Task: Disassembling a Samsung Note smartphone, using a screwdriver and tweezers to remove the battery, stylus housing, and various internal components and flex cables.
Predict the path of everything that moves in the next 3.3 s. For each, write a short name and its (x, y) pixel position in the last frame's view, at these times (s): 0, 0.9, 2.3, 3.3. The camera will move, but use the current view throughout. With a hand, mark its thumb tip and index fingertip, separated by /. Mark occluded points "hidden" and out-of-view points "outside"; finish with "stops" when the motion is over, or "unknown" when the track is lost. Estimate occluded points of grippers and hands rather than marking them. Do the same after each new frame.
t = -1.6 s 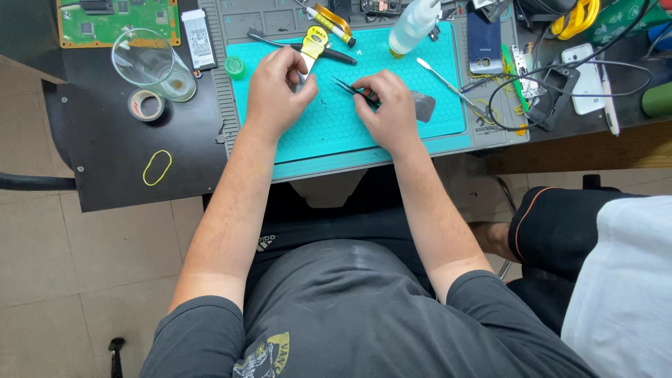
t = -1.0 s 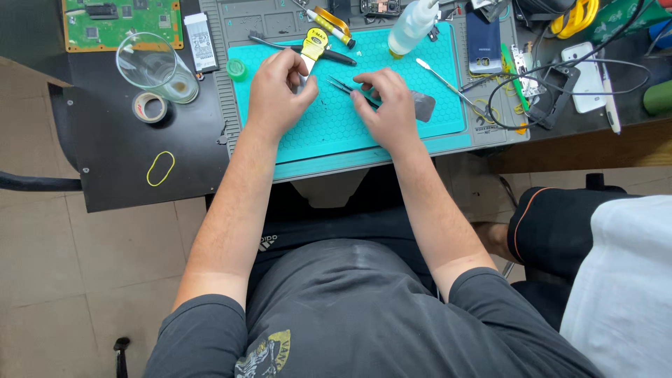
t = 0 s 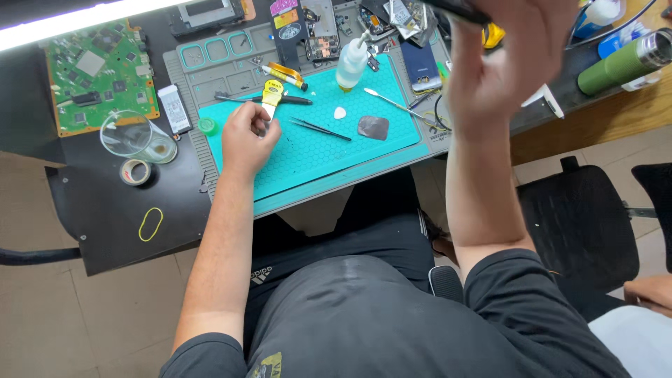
metal pry blade with yellow handle: (271, 99) (264, 129) stops
opened Samsung smartphone: hidden (311, 133) (286, 172) (318, 149)
black phone inner cover: hidden (304, 132) (278, 173) (311, 151)
left hand: (273, 125)/(266, 125) (297, 156)/(285, 109) (280, 198)/(258, 161) (308, 173)/(291, 144)
right hand: (470, 48)/(480, 25) (352, 145)/(352, 137) (344, 159)/(343, 128) (368, 115)/(370, 115)

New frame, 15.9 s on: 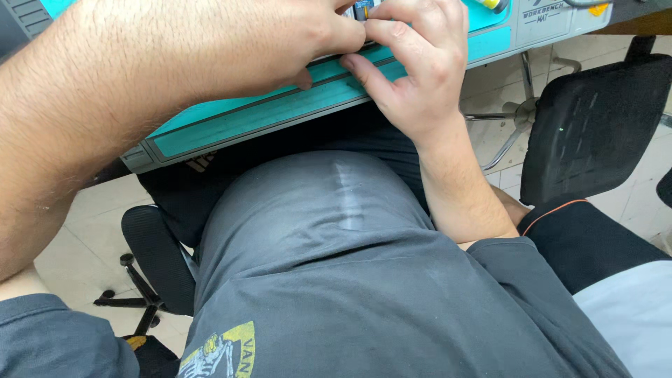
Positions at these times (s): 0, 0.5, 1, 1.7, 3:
opened Samsung smartphone: (355, 15) (362, 15) (355, 26) (326, 27) (288, 43)
dark gray pry card: hidden hidden hidden (302, 14) (264, 22)
right hand: (343, 47)/(361, 33) (344, 48)/(364, 43) (344, 48)/(355, 34) (343, 45)/(354, 34) (294, 15)/(329, 37)

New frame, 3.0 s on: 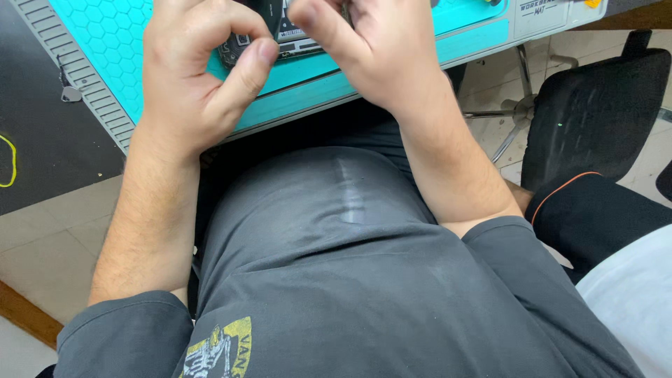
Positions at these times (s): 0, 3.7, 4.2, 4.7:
opened Samsung smartphone: (292, 34) (290, 24) (283, 24) (259, 26)
black phone inner cover: (252, 42) (272, 26) (268, 25) (243, 11)
left hand: (270, 35)/(263, 55) (279, 68)/outside (268, 66)/outside (237, 63)/outside

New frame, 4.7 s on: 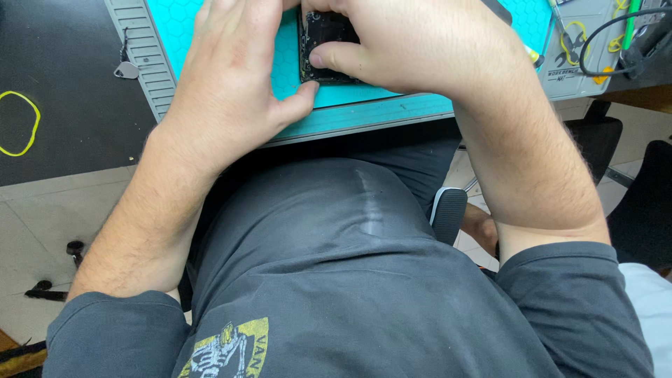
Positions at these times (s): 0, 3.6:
opened Samsung smartphone: (341, 47) (373, 46)
black phone inner cover: (331, 31) outside
left hand: (307, 76)/(300, 4) outside

